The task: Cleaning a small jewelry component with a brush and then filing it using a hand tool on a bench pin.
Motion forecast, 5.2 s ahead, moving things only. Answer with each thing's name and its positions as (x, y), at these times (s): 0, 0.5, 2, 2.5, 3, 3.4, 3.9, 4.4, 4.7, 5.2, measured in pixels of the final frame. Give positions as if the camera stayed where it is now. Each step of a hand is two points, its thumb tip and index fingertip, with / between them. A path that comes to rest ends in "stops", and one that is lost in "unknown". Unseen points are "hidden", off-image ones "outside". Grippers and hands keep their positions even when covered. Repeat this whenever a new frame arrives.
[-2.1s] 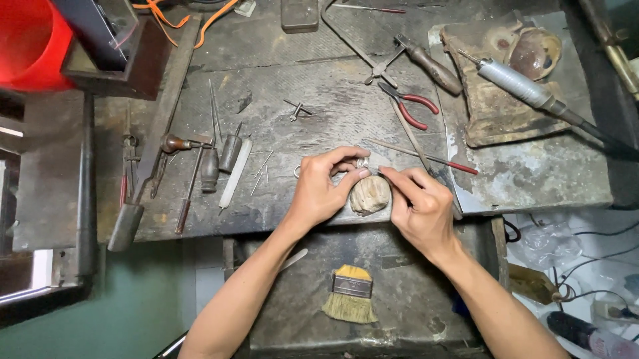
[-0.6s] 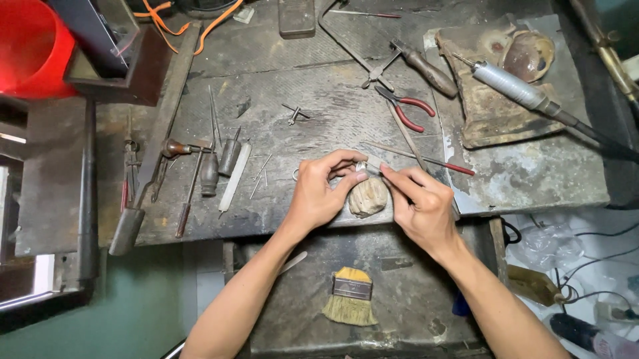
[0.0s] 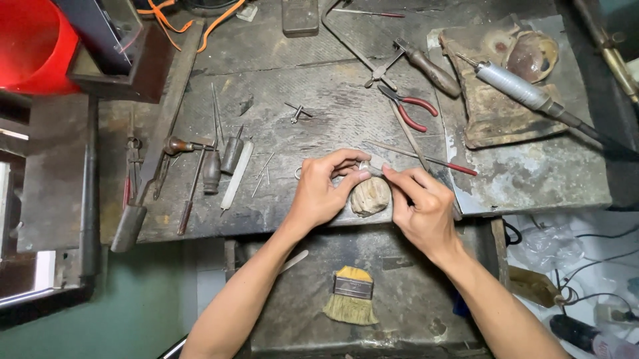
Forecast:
left hand: (368, 170)/(368, 155) (368, 171)/(370, 157) (368, 172)/(369, 156) (368, 173)/(368, 157) (368, 174)/(367, 156) (369, 173)/(367, 155) (368, 174)/(369, 157) (369, 173)/(368, 155) (367, 173)/(368, 155) (360, 163)/(362, 141)

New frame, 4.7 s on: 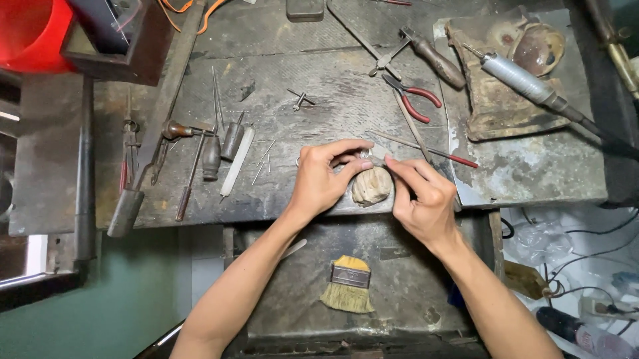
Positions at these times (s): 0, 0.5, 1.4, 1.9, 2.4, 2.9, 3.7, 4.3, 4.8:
left hand: (370, 163)/(372, 144) (363, 152)/(366, 130) (372, 163)/(366, 140) stops

